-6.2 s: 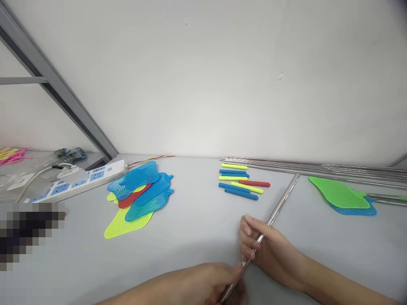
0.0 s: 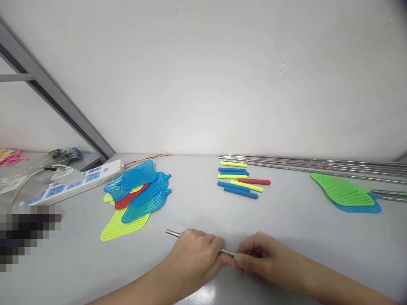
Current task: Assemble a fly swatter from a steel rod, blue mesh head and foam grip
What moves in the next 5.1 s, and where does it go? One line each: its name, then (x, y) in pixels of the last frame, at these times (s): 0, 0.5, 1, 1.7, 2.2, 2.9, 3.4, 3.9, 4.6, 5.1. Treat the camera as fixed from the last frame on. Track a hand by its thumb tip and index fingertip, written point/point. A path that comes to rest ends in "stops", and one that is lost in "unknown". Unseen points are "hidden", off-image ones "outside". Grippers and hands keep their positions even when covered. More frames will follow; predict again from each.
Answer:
steel rod: (258, 263) (260, 272) (262, 272) (263, 261) (263, 253) (268, 247) (273, 247) (275, 247) (279, 251) (278, 249)
left hand: (231, 257)/(213, 259) (236, 275)/(220, 272) (240, 274)/(222, 270) (228, 249)/(210, 246) (211, 241)/(193, 238) (188, 214)/(186, 226) (182, 215)/(192, 225) (184, 220)/(196, 228) (184, 227)/(198, 235) (197, 221)/(201, 232)
right hand: (234, 257)/(242, 278) (234, 265)/(243, 292) (235, 264)/(246, 287) (235, 251)/(238, 272) (242, 243)/(242, 261) (245, 237)/(246, 256) (245, 233)/(250, 252) (246, 237)/(254, 254) (247, 242)/(254, 260) (244, 237)/(250, 259)

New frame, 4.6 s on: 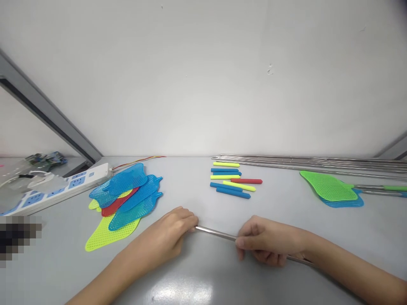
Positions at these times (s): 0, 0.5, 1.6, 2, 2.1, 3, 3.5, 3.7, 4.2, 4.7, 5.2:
steel rod: (270, 251) (269, 249) (266, 248) (267, 248) (267, 248) (268, 251) (273, 251) (274, 252) (273, 255) (278, 257) (280, 260)
left hand: (175, 233)/(190, 240) (188, 226)/(193, 237) (182, 223)/(188, 236) (178, 229)/(188, 237) (178, 230)/(187, 238) (201, 234)/(197, 236) (198, 232)/(199, 243) (197, 235)/(200, 246) (204, 241)/(204, 250) (207, 246)/(208, 255) (211, 251)/(212, 261)
right hand: (238, 244)/(246, 262) (236, 240)/(242, 261) (237, 239)/(243, 260) (237, 240)/(245, 261) (237, 240)/(246, 261) (236, 238)/(242, 263) (240, 240)/(245, 266) (240, 242)/(244, 266) (238, 249)/(241, 268) (237, 252)/(242, 271) (237, 256)/(242, 275)

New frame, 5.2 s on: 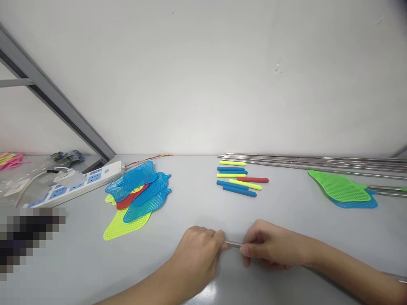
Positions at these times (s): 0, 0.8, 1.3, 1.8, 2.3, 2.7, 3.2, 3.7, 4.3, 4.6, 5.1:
steel rod: (286, 256) (290, 258) (282, 253) (277, 249) (277, 247) (279, 248) (280, 248) (282, 249) (284, 250) stops
left hand: (218, 244)/(219, 253) (225, 242)/(216, 258) (223, 237)/(219, 246) (213, 230)/(204, 241) (212, 227)/(203, 240) (212, 227)/(204, 238) (213, 227)/(205, 238) (212, 225)/(207, 238) (215, 225)/(207, 239) (213, 224)/(206, 232) (213, 225)/(211, 239)
right hand: (243, 250)/(248, 268) (240, 249)/(246, 269) (240, 245)/(244, 265) (240, 237)/(244, 260) (241, 234)/(244, 258) (241, 235)/(245, 259) (242, 236)/(246, 258) (242, 236)/(248, 259) (241, 237)/(245, 259) (240, 235)/(244, 257) (241, 240)/(244, 260)

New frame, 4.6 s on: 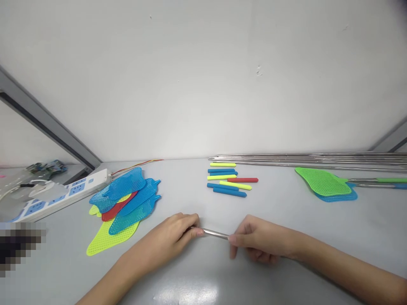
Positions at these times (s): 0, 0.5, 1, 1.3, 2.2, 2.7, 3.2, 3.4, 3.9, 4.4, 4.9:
steel rod: (272, 250) (273, 253) (274, 252) (274, 254) (279, 257) (284, 257) (282, 256) (281, 256) (276, 256) (272, 255) (266, 252)
left hand: (202, 229)/(196, 238) (202, 231)/(200, 245) (205, 239)/(199, 255) (204, 244)/(201, 260) (208, 246)/(206, 263) (212, 250)/(213, 267) (214, 251)/(213, 268) (215, 249)/(213, 265) (213, 244)/(211, 258) (211, 241)/(211, 254) (209, 240)/(206, 252)
right hand: (229, 238)/(235, 261) (230, 243)/(234, 264) (233, 250)/(235, 268) (233, 254)/(236, 270) (232, 256)/(238, 274) (232, 258)/(238, 274) (231, 257)/(237, 274) (231, 255)/(236, 274) (227, 250)/(230, 261) (228, 249)/(231, 254) (232, 260)/(227, 255)

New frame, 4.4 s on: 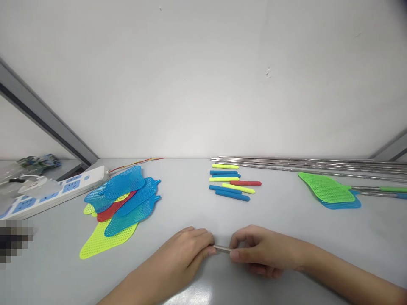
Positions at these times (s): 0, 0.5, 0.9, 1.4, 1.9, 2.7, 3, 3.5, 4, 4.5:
steel rod: (279, 263) (273, 261) stops
left hand: (215, 247)/(214, 261) (213, 246)/(208, 258) (210, 247)/(203, 258) (208, 247)/(202, 259) (210, 249)/(202, 262) (213, 246)/(205, 263) stops
right hand: (233, 257)/(235, 261) (237, 269)/(231, 262) (236, 262)/(233, 270) (237, 260)/(233, 271) stops

